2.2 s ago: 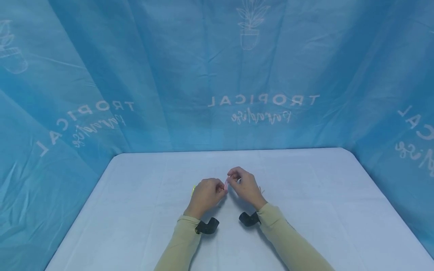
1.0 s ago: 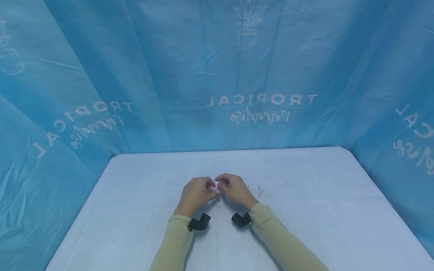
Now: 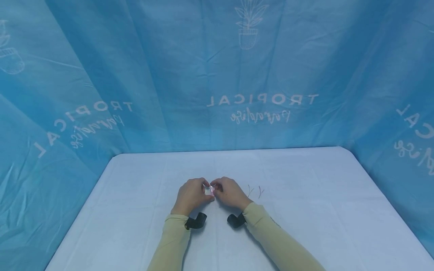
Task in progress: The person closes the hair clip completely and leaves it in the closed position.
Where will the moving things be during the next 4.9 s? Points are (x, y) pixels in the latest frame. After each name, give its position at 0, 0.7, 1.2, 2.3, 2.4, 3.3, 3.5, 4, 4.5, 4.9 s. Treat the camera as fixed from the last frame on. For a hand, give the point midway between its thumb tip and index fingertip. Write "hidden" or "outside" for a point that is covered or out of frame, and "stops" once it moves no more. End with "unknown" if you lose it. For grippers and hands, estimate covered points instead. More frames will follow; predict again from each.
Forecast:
left hand: (212, 193) (211, 193) (213, 189) (226, 189) (228, 189) (244, 196) (246, 196) (249, 196) stops
right hand: (214, 189) (216, 188) (226, 183) (252, 178) (253, 178) (254, 183) (253, 184) stops

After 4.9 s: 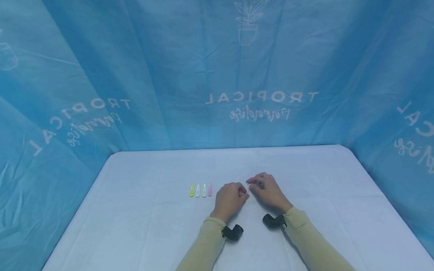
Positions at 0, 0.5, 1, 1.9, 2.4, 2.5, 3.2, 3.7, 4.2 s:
left hand: (248, 194) (247, 192) (245, 189) (241, 184) stops

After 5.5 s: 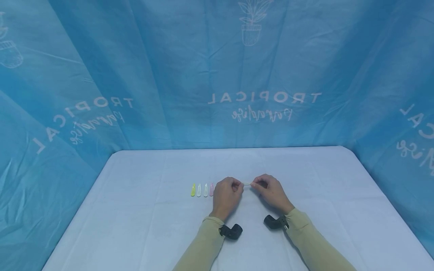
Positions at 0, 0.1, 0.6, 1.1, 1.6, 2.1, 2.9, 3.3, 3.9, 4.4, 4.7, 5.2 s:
cream snap hair clip: (248, 184) (247, 184) (247, 185) (247, 184) (247, 184) (248, 184) (250, 184) (250, 184) (249, 186) (241, 187) (236, 187) (229, 189)
left hand: (242, 185) (243, 185) (243, 185) (242, 186) (243, 186) (244, 186) (247, 187) (248, 187) (248, 190) (240, 191) (235, 192) (228, 194)
right hand: (254, 184) (254, 184) (254, 184) (254, 184) (254, 183) (254, 182) (255, 181) (254, 180) (251, 179) (242, 179) (236, 180) (230, 181)

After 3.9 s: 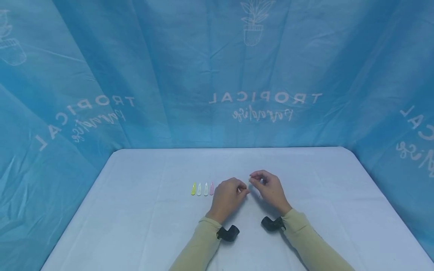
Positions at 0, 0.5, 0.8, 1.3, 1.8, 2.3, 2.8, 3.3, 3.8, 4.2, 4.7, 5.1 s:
cream snap hair clip: (249, 185) (241, 186) (236, 187) (229, 188) (225, 188) (222, 189) (220, 189) stops
left hand: (248, 190) (240, 190) (235, 191) (228, 193) (225, 195) (222, 196) (219, 193) (218, 193) (219, 193) (223, 193) (234, 194) (245, 194)
right hand: (251, 178) (242, 178) (236, 179) (230, 180) (226, 182) (224, 184) (222, 184) (221, 184) (223, 183) (233, 180) (245, 180) (256, 177)

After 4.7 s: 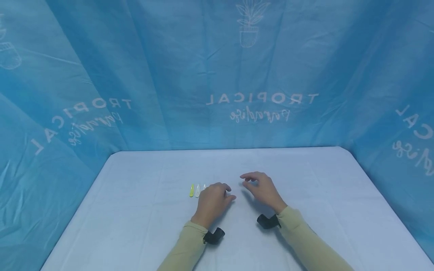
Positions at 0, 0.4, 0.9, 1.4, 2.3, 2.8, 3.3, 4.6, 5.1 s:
left hand: (233, 195) (243, 195) (253, 196) (258, 197) (259, 197) (259, 197) (259, 197) (257, 195) (255, 192)
right hand: (243, 181) (254, 178) (260, 177) (260, 182) (260, 184) (259, 184) (260, 184) (258, 183) (258, 182)

